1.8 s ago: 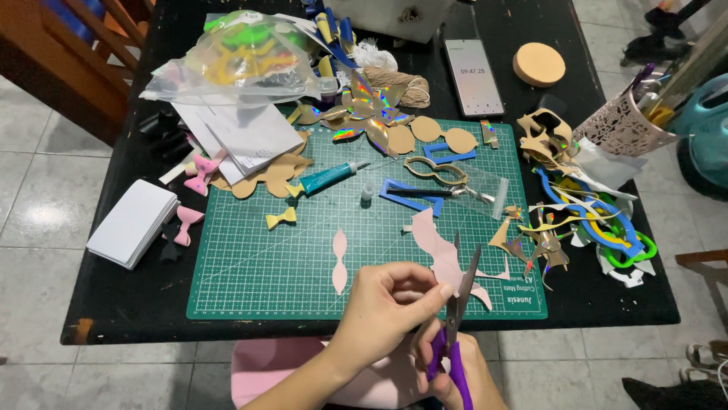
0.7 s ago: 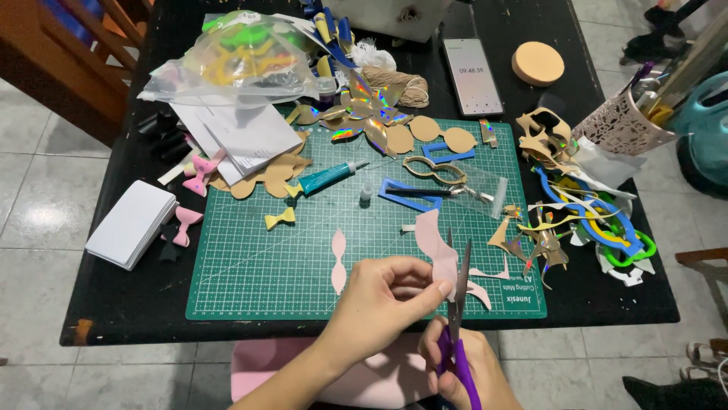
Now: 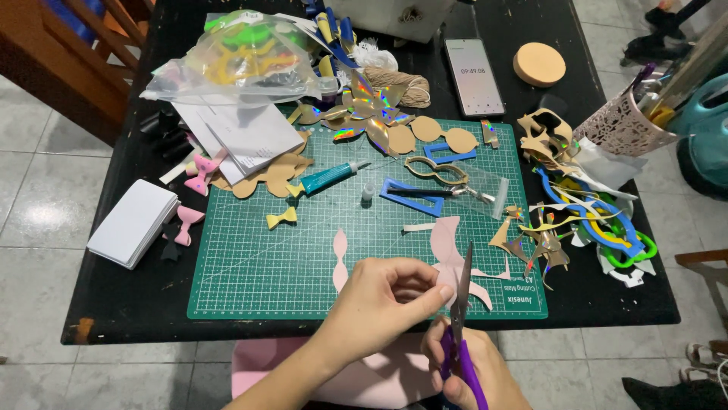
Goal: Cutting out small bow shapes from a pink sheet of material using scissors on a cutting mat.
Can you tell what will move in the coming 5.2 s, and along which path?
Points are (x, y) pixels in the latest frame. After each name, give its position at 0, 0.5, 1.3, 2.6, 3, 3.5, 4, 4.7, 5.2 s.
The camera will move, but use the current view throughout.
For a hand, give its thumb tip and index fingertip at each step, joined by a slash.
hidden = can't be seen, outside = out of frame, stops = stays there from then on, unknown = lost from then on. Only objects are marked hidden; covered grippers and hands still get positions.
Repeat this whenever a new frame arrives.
pink bow cutout: (448, 261) (447, 265) (451, 277) (452, 284) (453, 285) (452, 284) (458, 287) stops
left hand: (449, 289)/(445, 298) (446, 287)/(444, 292) (445, 294)/(444, 300) (446, 286)/(443, 293) stops
right hand: (450, 380)/(440, 367) (446, 382)/(448, 375) (452, 388)/(456, 377) (445, 384)/(444, 370) (433, 374)/(431, 366) (431, 370)/(436, 363) (441, 374)/(430, 361) (446, 371)/(426, 358) (450, 372)/(425, 360)

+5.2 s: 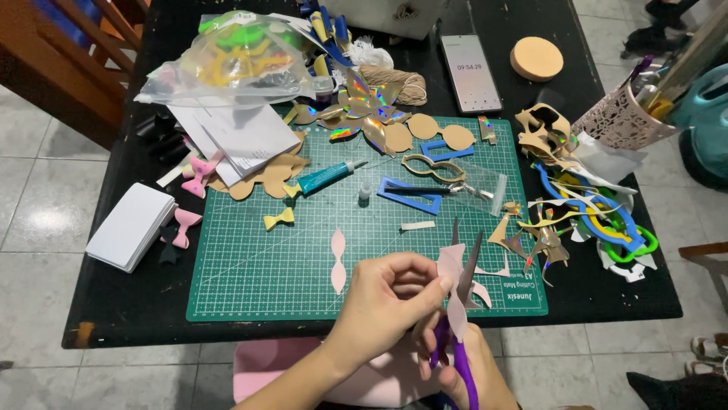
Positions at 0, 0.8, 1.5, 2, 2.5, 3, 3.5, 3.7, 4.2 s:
purple-handled scissors: (450, 330) (452, 332) (455, 333) (460, 337) (463, 335) (465, 336) (458, 330) (457, 324) (448, 301)
pink bow cutout: (454, 290) (448, 296) (440, 296) (439, 306) (443, 306) (440, 308) (448, 312) (450, 307) (396, 138)
left hand: (450, 282)/(443, 287) (450, 280)/(444, 286) (448, 277)/(445, 286) (451, 289)/(445, 298) (456, 292)/(451, 303) (453, 293)/(447, 302) (455, 288)/(447, 301) (457, 283)/(449, 293) (355, 121)/(360, 120)
right hand: (448, 372)/(424, 360) (451, 377)/(437, 361) (449, 383)/(447, 372) (458, 387)/(455, 372) (467, 389)/(451, 368) (463, 385)/(461, 372) (453, 368)/(447, 368) (444, 353)/(446, 358) (411, 322)/(404, 314)

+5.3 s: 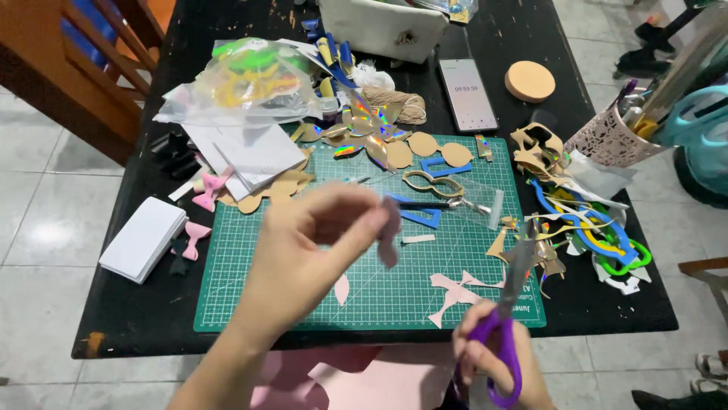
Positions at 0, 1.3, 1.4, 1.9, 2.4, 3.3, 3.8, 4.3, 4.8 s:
purple-handled scissors: (503, 312) (578, 307) (551, 305) (504, 292) (495, 306) (443, 349) (437, 348) (439, 349) (441, 352)
pink bow cutout: (388, 231) (366, 260) stops
pink strip: (461, 292) (526, 275) (502, 278) (439, 270) (423, 279) (427, 257) (431, 267) stops
left hand: (388, 219)/(394, 220) (506, 308)/(508, 293) (494, 305)/(492, 307) (440, 293)/(436, 299) (433, 284)/(437, 288) (429, 283)/(423, 288) (432, 292)/(426, 297) (432, 294)/(425, 301) (435, 295)/(427, 303)
right hand: (462, 345)/(461, 336) (524, 302)/(554, 313) (501, 304)/(525, 312) (453, 298)/(475, 303) (463, 322)/(458, 319) (422, 388)/(424, 374) (419, 378)/(422, 372) (420, 380)/(428, 378) (421, 383)/(433, 382)

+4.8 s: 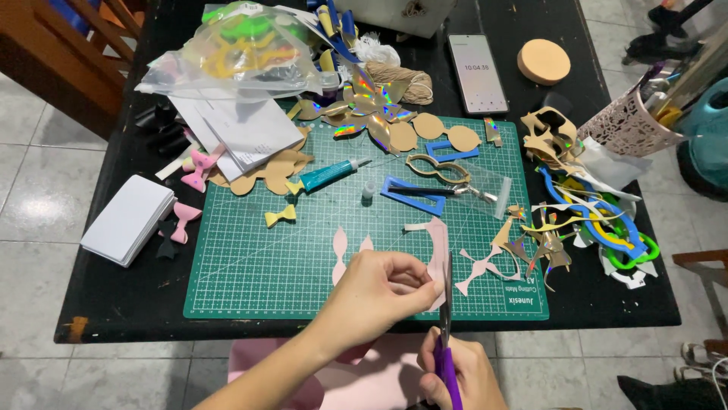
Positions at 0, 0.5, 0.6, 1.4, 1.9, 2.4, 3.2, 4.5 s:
purple-handled scissors: (444, 345) (444, 344) (445, 342) (447, 342) (449, 340) (450, 341) (455, 338) (534, 276)
pink strip: (439, 262) (439, 265) (442, 270) (443, 275) (446, 289) (446, 292) (453, 302) (473, 265)
left hand: (441, 288)/(432, 296) (441, 278)/(432, 284) (444, 280)/(436, 291) (445, 273)/(436, 280) (451, 280)/(444, 290) (451, 281)/(440, 292) (462, 276)/(454, 283) (471, 282)/(467, 267)
right hand: (423, 377)/(434, 375) (423, 375)/(433, 374) (425, 375)/(432, 370) (425, 373)/(434, 373) (429, 372)/(434, 366) (427, 372)/(437, 368) (429, 361)/(442, 364) (492, 278)/(483, 276)

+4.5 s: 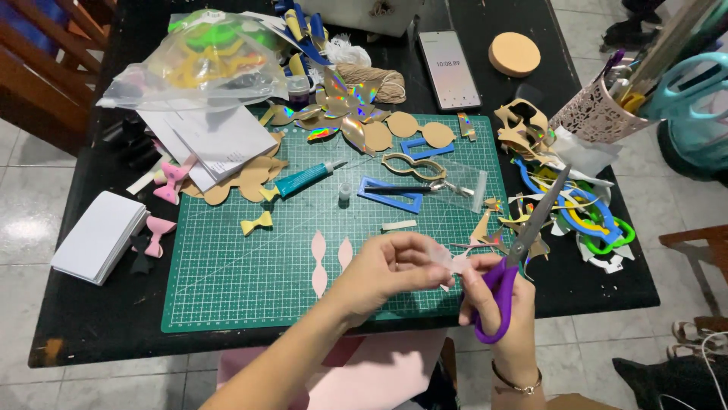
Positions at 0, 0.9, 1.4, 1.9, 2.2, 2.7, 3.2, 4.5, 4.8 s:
purple-handled scissors: (508, 266) (452, 326) (454, 327) (469, 318) (482, 305) (481, 289) (438, 346) stops
pink strip: (448, 260) (428, 264) (428, 266) (432, 267) (426, 286) (429, 254) (418, 244) (426, 252) (426, 252)
left hand: (444, 277)/(441, 262) (459, 274)/(455, 282) (461, 275)/(458, 285) (463, 280)/(459, 285) (444, 307)/(433, 315) (434, 290)/(429, 290) (427, 274)/(419, 285) (432, 288)/(424, 296) (433, 289)/(424, 295)
right hand: (468, 271)/(461, 269) (427, 356)/(429, 346) (434, 355)/(435, 351) (440, 328)/(445, 337) (446, 310)/(444, 313) (443, 294)/(445, 296) (420, 375)/(429, 376) stops

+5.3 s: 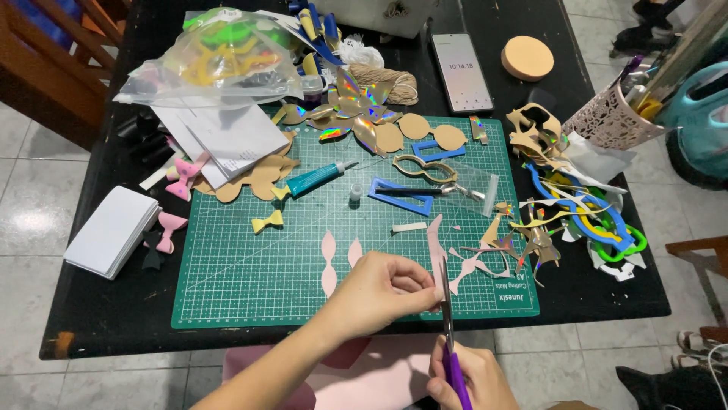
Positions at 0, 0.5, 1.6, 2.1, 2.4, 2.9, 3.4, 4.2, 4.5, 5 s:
purple-handled scissors: (450, 348) (449, 346) (447, 344) (448, 342) (447, 343) (448, 340) (453, 336) (488, 318) (472, 332) (469, 328)
pink strip: (437, 257) (438, 264) (437, 276) (438, 277) (439, 279) (443, 297) (448, 307) (467, 251) (463, 261) (442, 265)
left hand: (442, 295)/(433, 301) (442, 286)/(434, 294) (435, 274)/(431, 282) (436, 276)/(429, 286) (436, 274)/(430, 279) (444, 272)/(435, 283) (450, 280)/(441, 290) (462, 249)/(456, 257) (460, 257)/(456, 262) (464, 266)/(459, 268)
right hand: (427, 381)/(443, 382) (427, 380)/(440, 380) (425, 375)/(438, 377) (424, 372)/(439, 376) (427, 373)/(439, 377) (427, 370)/(438, 372) (434, 365)/(439, 366) (466, 333)/(470, 347) (459, 365)/(458, 363) (449, 355)/(452, 359)

